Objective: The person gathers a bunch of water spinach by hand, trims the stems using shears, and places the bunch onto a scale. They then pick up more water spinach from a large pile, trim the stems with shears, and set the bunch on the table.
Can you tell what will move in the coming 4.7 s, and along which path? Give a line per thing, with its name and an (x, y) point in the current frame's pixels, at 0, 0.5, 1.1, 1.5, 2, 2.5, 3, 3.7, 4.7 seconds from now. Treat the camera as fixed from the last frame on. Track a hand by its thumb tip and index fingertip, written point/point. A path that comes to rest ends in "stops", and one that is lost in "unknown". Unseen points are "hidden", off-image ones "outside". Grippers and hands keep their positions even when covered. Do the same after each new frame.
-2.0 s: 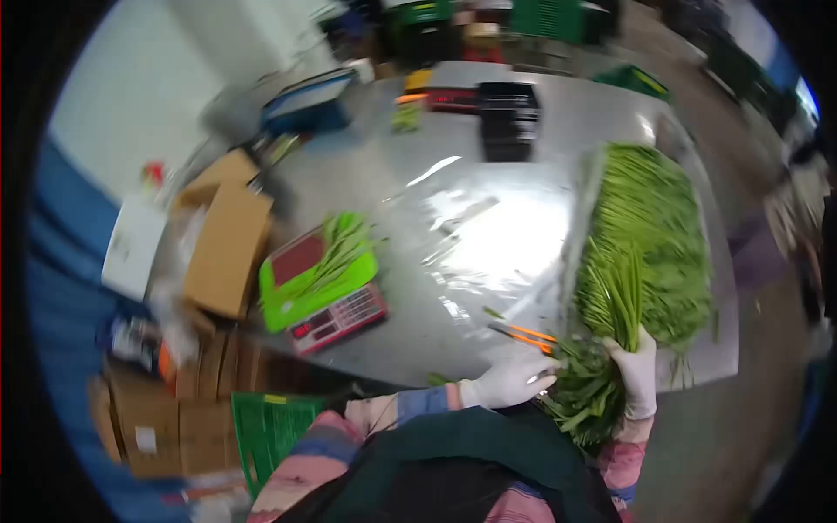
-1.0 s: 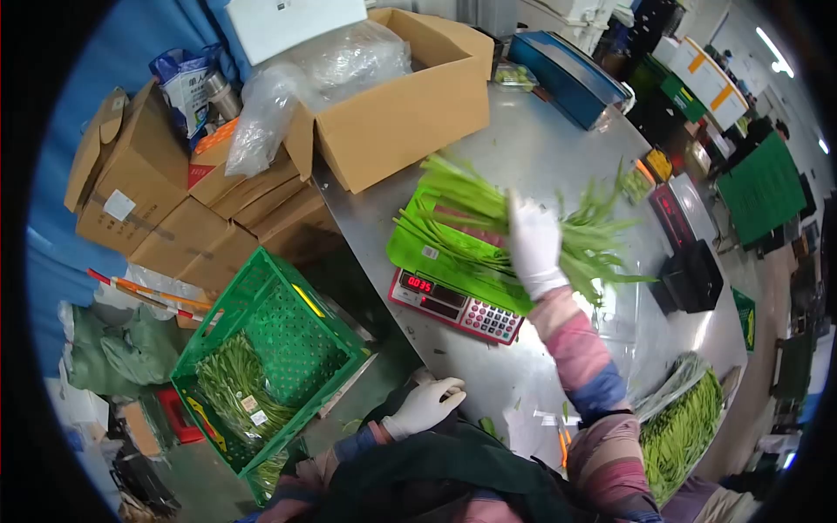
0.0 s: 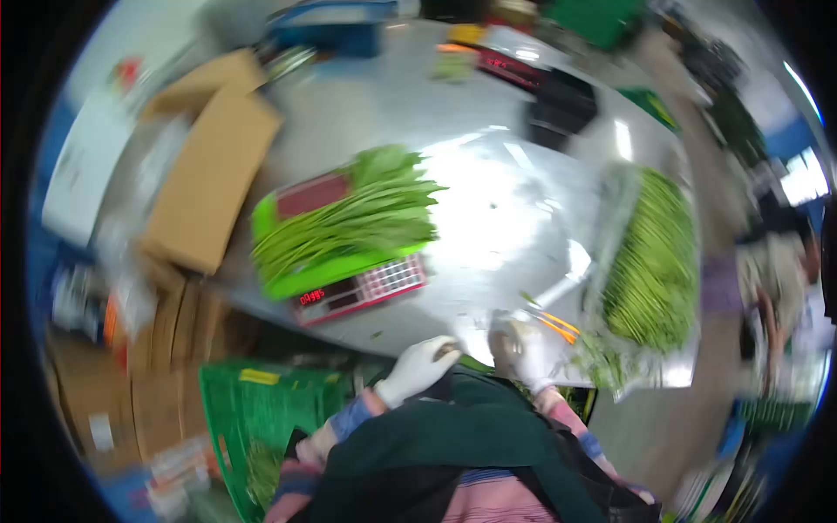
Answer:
bunch of water spinach: hidden hidden hidden hidden (657, 334) (671, 322) (678, 317) (695, 323) (772, 385)
left hand: (456, 354)/(454, 341) (515, 365)/(513, 355) (540, 348)/(539, 340) (554, 352)/(552, 343) (571, 359)/(567, 349) (652, 346)/(666, 335) (651, 325)/(666, 317) (644, 315)/(655, 297) (653, 315)/(669, 296)
right hand: (508, 340)/(506, 328) (550, 350)/(559, 334) (632, 317)/(650, 298) (628, 319)/(650, 296) (643, 317)/(654, 309) (659, 304)/(669, 292) (673, 299)/(681, 290) (689, 302)/(702, 294) (781, 392)/(782, 398)

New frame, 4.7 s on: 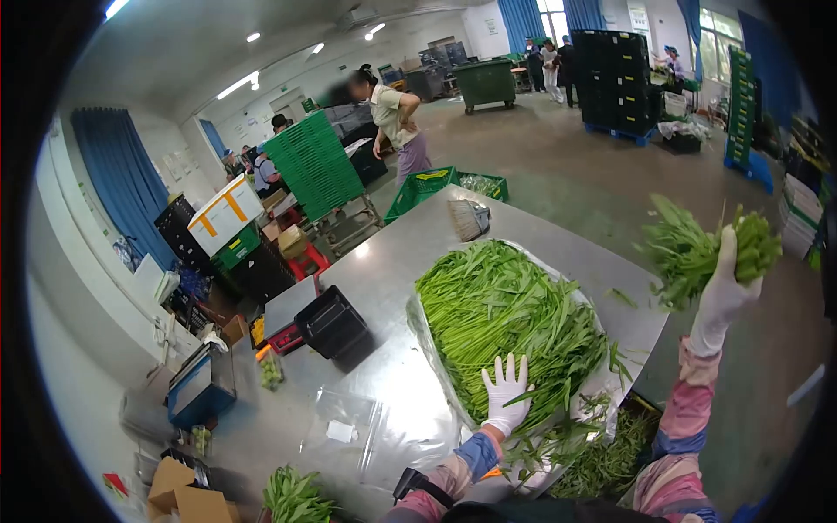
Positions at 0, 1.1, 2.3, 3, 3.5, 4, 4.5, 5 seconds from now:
bunch of water spinach: (706, 255) (438, 499) outside outside outside outside outside outside
left hand: (531, 385)/(522, 358) (453, 496)/(405, 450) outside/(418, 501) outside/(426, 505) outside/(421, 503) (419, 519)/(420, 500) (433, 519)/(425, 497) (431, 521)/(428, 504)
right hand: (727, 232)/(739, 226) (414, 466)/(417, 455) outside/(355, 500) outside/(360, 511) (369, 522)/(358, 511) (373, 515)/(360, 498) (385, 516)/(379, 506) (373, 522)/(365, 503)

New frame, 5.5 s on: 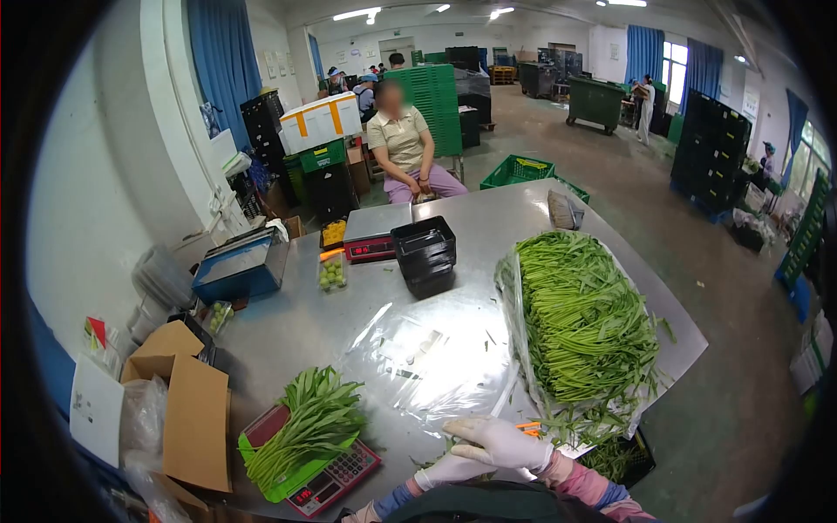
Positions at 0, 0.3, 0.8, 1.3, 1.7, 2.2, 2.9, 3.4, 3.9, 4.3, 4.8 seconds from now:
bunch of water spinach: (473, 468) (459, 443) (451, 432) (421, 429) (426, 435) (432, 438) (510, 432) (582, 427) (613, 439) (620, 445) (611, 422)
orange-handled cutter: (527, 428) (527, 428) (527, 428) (527, 428) (508, 429) (517, 431) (556, 443) (631, 432) (657, 446) (634, 479) (636, 479)
left hand: (498, 461)/(499, 440) (464, 425)/(461, 413) (457, 418)/(453, 387) (427, 408)/(423, 392) (438, 415)/(432, 403) (448, 421)/(443, 408) (536, 423)/(536, 409) (607, 426)/(608, 417) (633, 442)/(635, 434) (637, 452)/(639, 445) (626, 441)/(638, 423)
right hand: (458, 449)/(448, 425) (465, 456)/(465, 406) (444, 461)/(446, 437) (490, 412)/(488, 402) (519, 436)/(520, 426) (520, 441)/(524, 432) (546, 459)/(543, 448) (617, 445)/(622, 429) (644, 457)/(661, 444) (628, 487)/(639, 480) (635, 486)/(643, 480)

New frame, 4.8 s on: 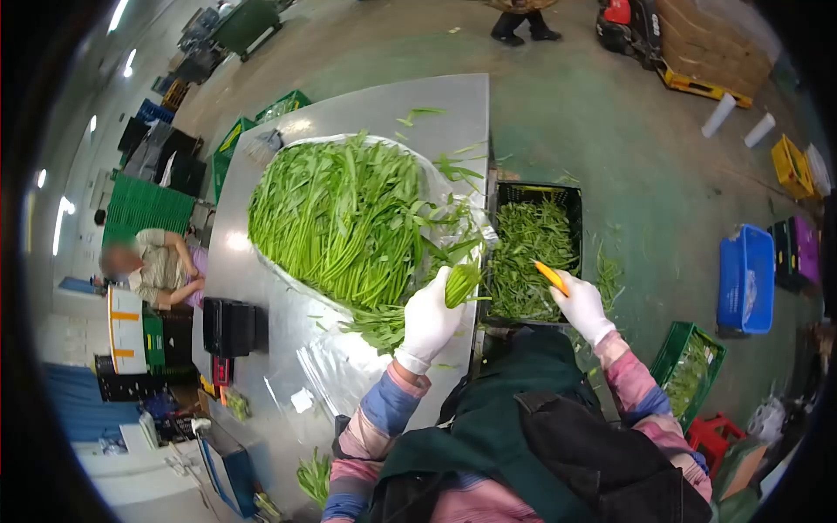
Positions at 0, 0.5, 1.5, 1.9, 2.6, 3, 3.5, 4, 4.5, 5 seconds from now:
bunch of water spinach: (418, 311) (416, 373) (414, 302) (518, 212) (503, 238) (473, 268) (450, 274) (465, 264) (412, 335) (426, 312)
orange-handled cutter: (549, 275) (471, 339) (438, 343) (425, 344) stops
left hand: (461, 301)/(452, 271) (435, 351)/(428, 338) (407, 387)/(383, 343) (444, 393)/(445, 378) (417, 378)/(422, 366) (429, 349)/(432, 343) (405, 374)/(401, 372) (402, 409)/(390, 375) (380, 321)/(336, 292) (397, 348)/(415, 330)
right hand: (552, 289)/(555, 271) (466, 350)/(457, 337) (408, 297)/(397, 274) (587, 196)/(569, 180) (564, 217)/(544, 206) (524, 233)/(499, 223) (506, 235)/(483, 222) (499, 232)/(482, 224) (395, 339)/(389, 326) (398, 318)/(397, 297)

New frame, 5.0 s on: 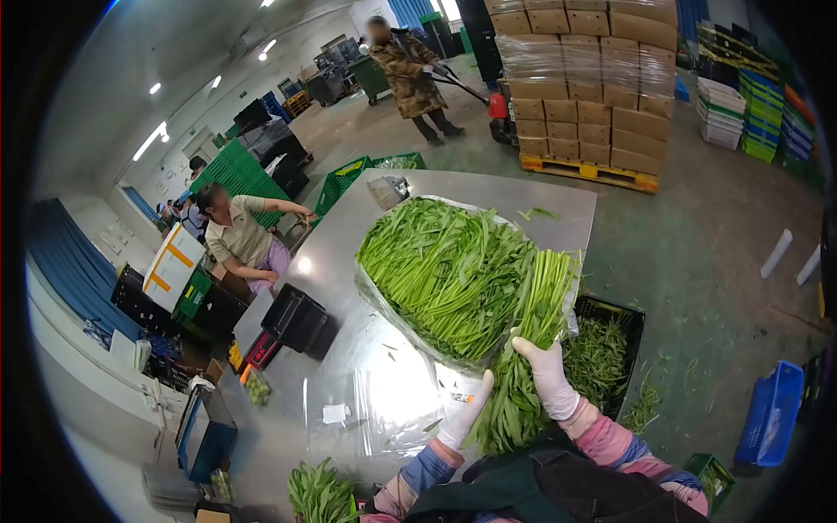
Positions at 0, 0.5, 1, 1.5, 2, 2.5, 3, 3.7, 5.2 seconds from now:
bunch of water spinach: (528, 352) (518, 361) (549, 322) (555, 227) (532, 229) (530, 253) (490, 250) (529, 262) (480, 253)
left hand: (488, 378)/(502, 373) (521, 406)/(520, 391) (508, 370)/(503, 345) (528, 240)/(529, 219) (477, 229)/(495, 211) (483, 253)/(500, 232) (434, 236)/(447, 217) (475, 259)/(492, 238) (430, 266)/(436, 246)
right hand: (516, 342)/(517, 329) (498, 361)/(500, 348) (531, 376)/(530, 338) (554, 364)/(546, 354) (619, 258)/(629, 240) (548, 257)/(543, 231) (591, 326)/(592, 319) (542, 275)/(525, 270) (573, 296)/(569, 284)

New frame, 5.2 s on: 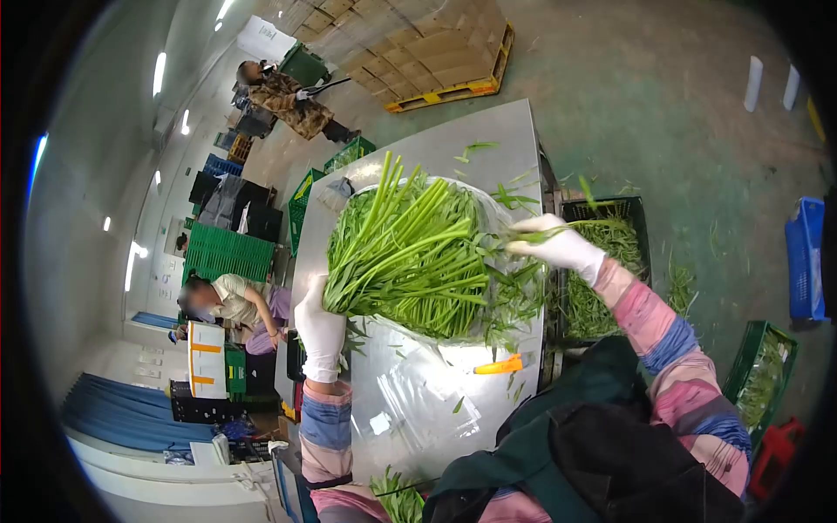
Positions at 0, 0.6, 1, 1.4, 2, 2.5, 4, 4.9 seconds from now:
bunch of water spinach: (385, 256) (405, 268) (431, 300) (394, 357) (307, 467) (312, 403) (383, 352) (378, 343)
left hand: (342, 296)/(336, 276) (367, 306)/(356, 289) (394, 310)/(397, 291) (378, 374)/(376, 364) (308, 476)/(307, 476) (312, 428)/(307, 417) (382, 388)/(375, 376) (376, 384)/(367, 369)
right hand: (509, 250)/(506, 235) (537, 184)/(526, 183) (475, 269)/(467, 275) (553, 207)/(544, 208) (493, 286)/(490, 284) (371, 383)/(368, 359) (522, 221)/(514, 226) (469, 261)/(459, 260)

